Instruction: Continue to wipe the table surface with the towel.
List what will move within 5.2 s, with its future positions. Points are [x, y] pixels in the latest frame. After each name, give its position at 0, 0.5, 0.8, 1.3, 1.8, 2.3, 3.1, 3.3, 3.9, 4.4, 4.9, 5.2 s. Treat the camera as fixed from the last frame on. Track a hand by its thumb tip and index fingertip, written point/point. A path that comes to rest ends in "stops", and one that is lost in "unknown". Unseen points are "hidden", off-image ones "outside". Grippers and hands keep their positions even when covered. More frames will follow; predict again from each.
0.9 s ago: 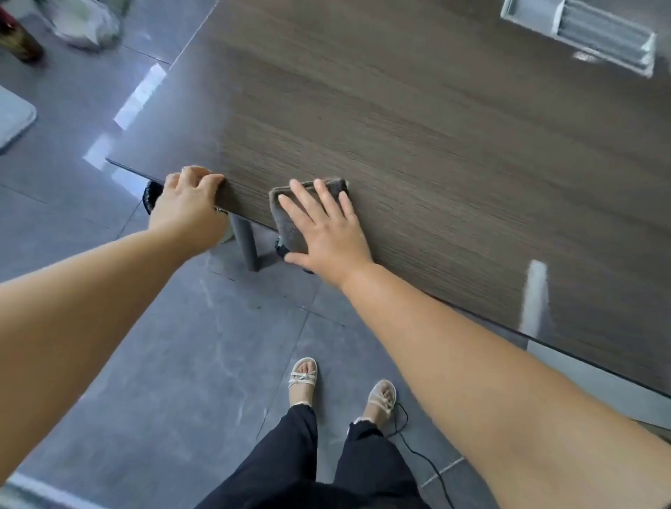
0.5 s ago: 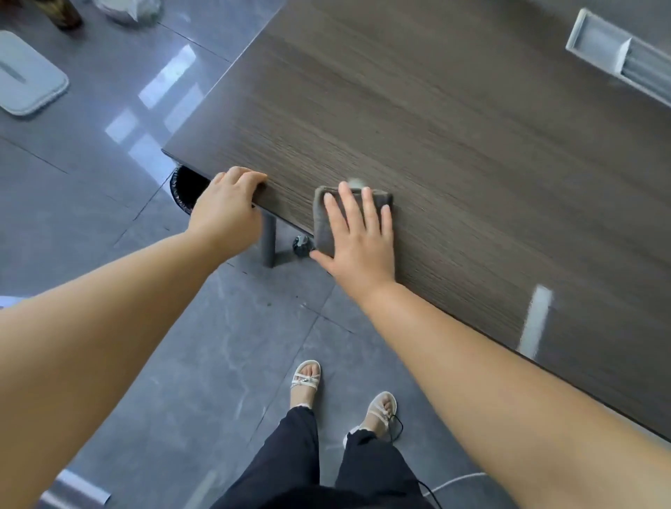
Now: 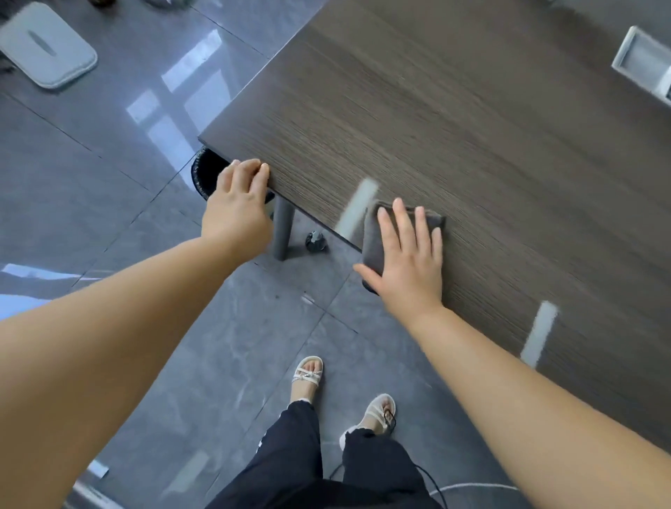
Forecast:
dark gray folded towel: [401, 244] [410, 253] [443, 276] [617, 398] outside outside outside outside outside outside outside outside
left hand: [260, 208]/[261, 160] [300, 226]/[306, 181] [390, 271]/[402, 229] [540, 363]/[557, 324] [631, 420]/[648, 381] outside outside outside outside outside outside outside
right hand: [359, 271]/[383, 216] [372, 278]/[394, 221] [398, 297]/[430, 243] [560, 410]/[609, 364] outside outside outside outside outside outside outside outside

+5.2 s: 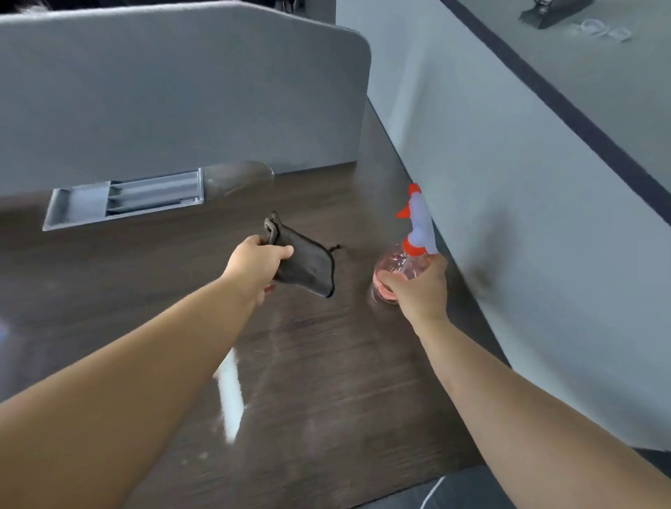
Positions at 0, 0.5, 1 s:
dark gray folded towel: [300, 259] [275, 198] [271, 189]
clear pink spray bottle with red trigger: [409, 257] [353, 171] [355, 163]
left hand: [290, 246]/[283, 244] [267, 200]/[242, 188] [304, 209]/[293, 186]
right hand: [382, 273]/[417, 255] [325, 183]/[354, 166] [326, 183]/[359, 165]

